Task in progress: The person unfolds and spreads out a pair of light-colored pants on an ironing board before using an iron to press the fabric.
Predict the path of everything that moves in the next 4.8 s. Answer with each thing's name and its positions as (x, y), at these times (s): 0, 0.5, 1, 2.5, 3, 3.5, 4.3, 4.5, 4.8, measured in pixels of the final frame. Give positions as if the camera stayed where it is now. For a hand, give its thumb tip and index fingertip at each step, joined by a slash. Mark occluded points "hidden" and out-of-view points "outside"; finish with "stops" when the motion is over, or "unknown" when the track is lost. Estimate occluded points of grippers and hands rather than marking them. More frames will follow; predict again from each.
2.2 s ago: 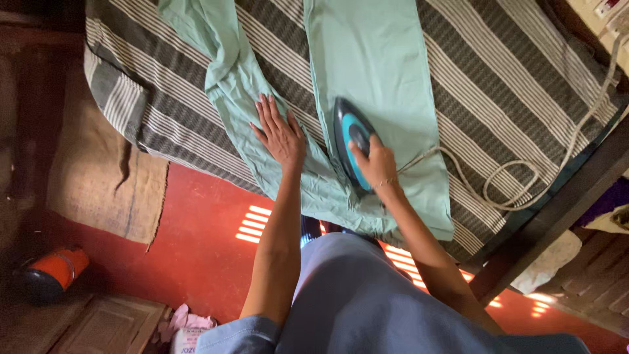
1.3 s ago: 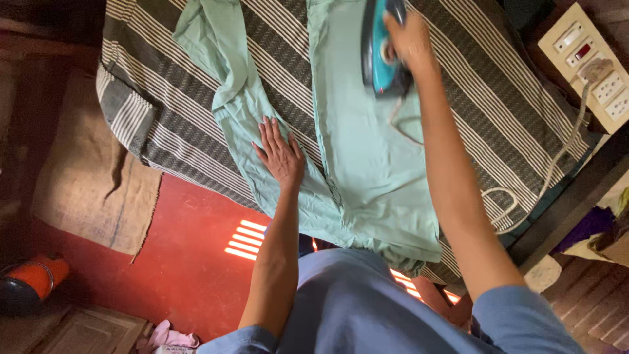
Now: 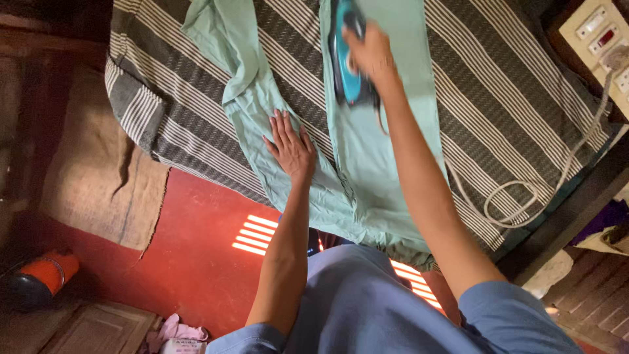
mint green pants: (369, 143) (382, 122) (352, 176) (402, 187) (403, 179) (383, 184) (361, 207) (345, 194) (348, 173)
teal and black iron: (352, 54) (373, 174) (382, 143) (588, 181) (558, 120) (549, 139) stops
left hand: (301, 128)/(284, 112) (304, 124)/(286, 109) (305, 143)/(285, 129) (406, 201)/(400, 177) (449, 202)/(451, 174) (294, 173)/(267, 168) (259, 92)/(260, 75) (254, 104)/(250, 72) (247, 53)/(253, 41)
right hand: (344, 31)/(357, 45) (366, 174)/(382, 167) (381, 145)/(397, 140) (559, 198)/(586, 192) (554, 130)/(585, 117) (469, 187)/(484, 180) (346, 133)/(349, 120) (343, 126)/(331, 128) (355, 89)/(354, 78)

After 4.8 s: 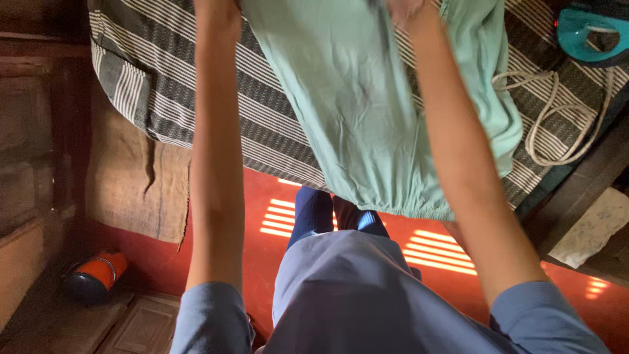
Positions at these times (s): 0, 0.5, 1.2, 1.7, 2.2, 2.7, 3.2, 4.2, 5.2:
mint green pants: (369, 108) (378, 79) (407, 101) (426, 105) (442, 116) (404, 133) (377, 152) (400, 124) (408, 122)
teal and black iron: (595, 35) (595, 35) (595, 35) outside outside (419, 168) (403, 78) (368, 156) (318, 100)
left hand: outside (266, 25)/(231, 1) (348, 193)/(340, 180) (468, 156)/(477, 123) (438, 165)/(436, 139) (325, 151)/(311, 150) (313, 157)/(308, 161) (315, 158)/(312, 162) (303, 181)/(301, 178)
right hand: outside (380, 20)/(395, 0) (429, 193)/(440, 168) outside outside (431, 163)/(427, 166) (413, 56)/(414, 65) (367, 155)/(377, 156) (306, 91)/(324, 90)

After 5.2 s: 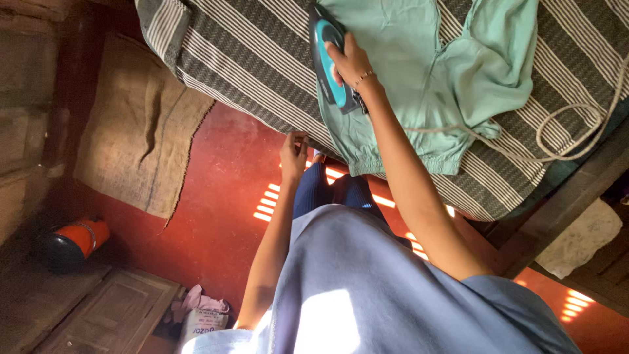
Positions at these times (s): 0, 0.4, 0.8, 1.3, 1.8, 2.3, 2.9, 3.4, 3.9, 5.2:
mint green pants: (413, 74) (413, 74) (413, 74) (416, 83) (443, 90) (452, 85) (398, 53) (393, 64) (380, 53) (388, 13)
teal and black iron: (332, 61) (361, 124) (358, 88) (530, 190) (466, 167) (461, 164) (424, 64) outside outside (324, 0)
left hand: (305, 139)/(304, 136) (312, 148)/(306, 137) (335, 143)/(329, 122) (383, 163)/(390, 131) (402, 167)/(387, 132) (408, 167)/(391, 132) (374, 143)/(380, 127) (330, 83)/(324, 86) (322, 86)/(319, 87) (318, 109)/(316, 97)
right hand: (326, 43)/(340, 50) (358, 118)/(368, 120) (352, 77)/(364, 81) (525, 180)/(528, 179) (455, 150)/(466, 147) (447, 159)/(457, 154) (419, 59)/(420, 69) outside outside (323, 0)/(337, 10)

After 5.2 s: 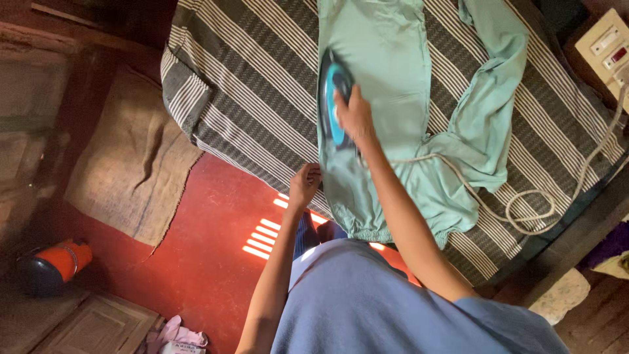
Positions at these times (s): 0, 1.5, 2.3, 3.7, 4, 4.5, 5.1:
mint green pants: (393, 123) (387, 146) (390, 149) (398, 162) (387, 158) (368, 161) (364, 146)
teal and black iron: (337, 100) (498, 166) (592, 179) (614, 196) (495, 205) (413, 128) (410, 135)
left hand: (319, 177)/(319, 167) (341, 197)/(328, 171) (350, 178)/(337, 162) (396, 194)/(396, 174) (344, 162)/(332, 145) (322, 149)/(316, 151) (322, 147)/(318, 152)
right hand: (336, 93)/(347, 99) (511, 179)/(512, 173) (469, 178)/(485, 171) (607, 194)/(601, 191) (490, 189)/(487, 187) (404, 112)/(412, 119) (398, 129)/(407, 134)

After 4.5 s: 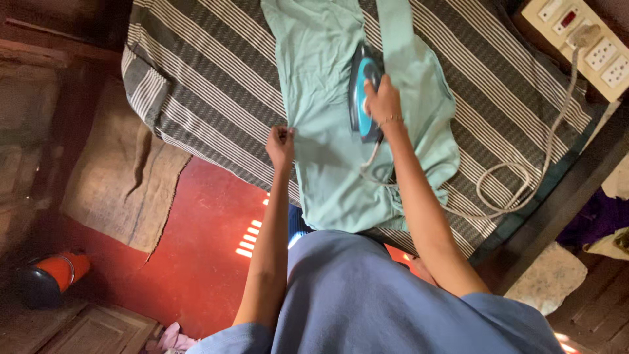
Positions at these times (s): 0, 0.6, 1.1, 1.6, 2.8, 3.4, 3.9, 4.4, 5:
mint green pants: (339, 138) (333, 123) (342, 130) (340, 118) (334, 123) (343, 139) (339, 166) (336, 171) (333, 164)
teal and black iron: (366, 93) (358, 99) (464, 125) (541, 106) (537, 118) (537, 118) (537, 118) (537, 118) (542, 143)
left hand: (291, 129)/(286, 132) (290, 126)/(287, 132) (280, 134)/(275, 129) (366, 172)/(370, 152) (367, 139)/(354, 119) (320, 172)/(299, 162) (313, 234)/(307, 212) (386, 198)/(392, 170) (370, 177)/(372, 150)
right hand: (366, 81)/(376, 88) (360, 100)/(372, 105) (489, 132)/(485, 130) (491, 134)/(507, 130) (503, 33)/(521, 27) (390, 165)/(400, 160) (397, 238)/(403, 229) (426, 212)/(436, 188) (538, 136)/(540, 131)

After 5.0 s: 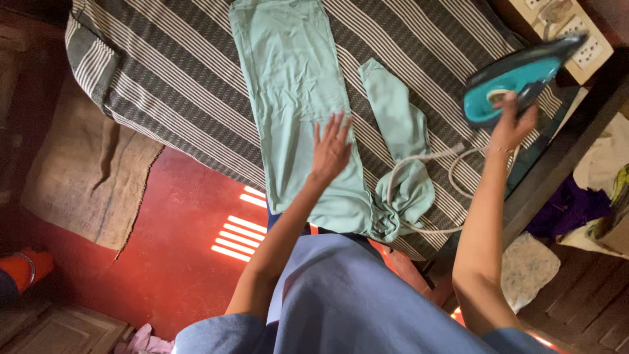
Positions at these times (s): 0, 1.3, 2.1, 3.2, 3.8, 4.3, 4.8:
mint green pants: (310, 133) (317, 117) (305, 133) (299, 149) (299, 149) (299, 149) (299, 126)
teal and black iron: (513, 87) (402, 6) (471, 40) (461, 110) (429, 78) (459, 147) (482, 51)
left hand: (348, 145)/(349, 115) (301, 100)/(288, 78) (335, 63)/(330, 33) (369, 49)/(371, 18) (366, 51)/(367, 20) (362, 53)/(359, 31) (252, 51)/(243, 27)
right hand: (512, 92)/(514, 89) outside (483, 68)/(496, 60) (442, 115)/(451, 119) (419, 68)/(430, 72) (463, 138)/(467, 150) (469, 83)/(493, 67)

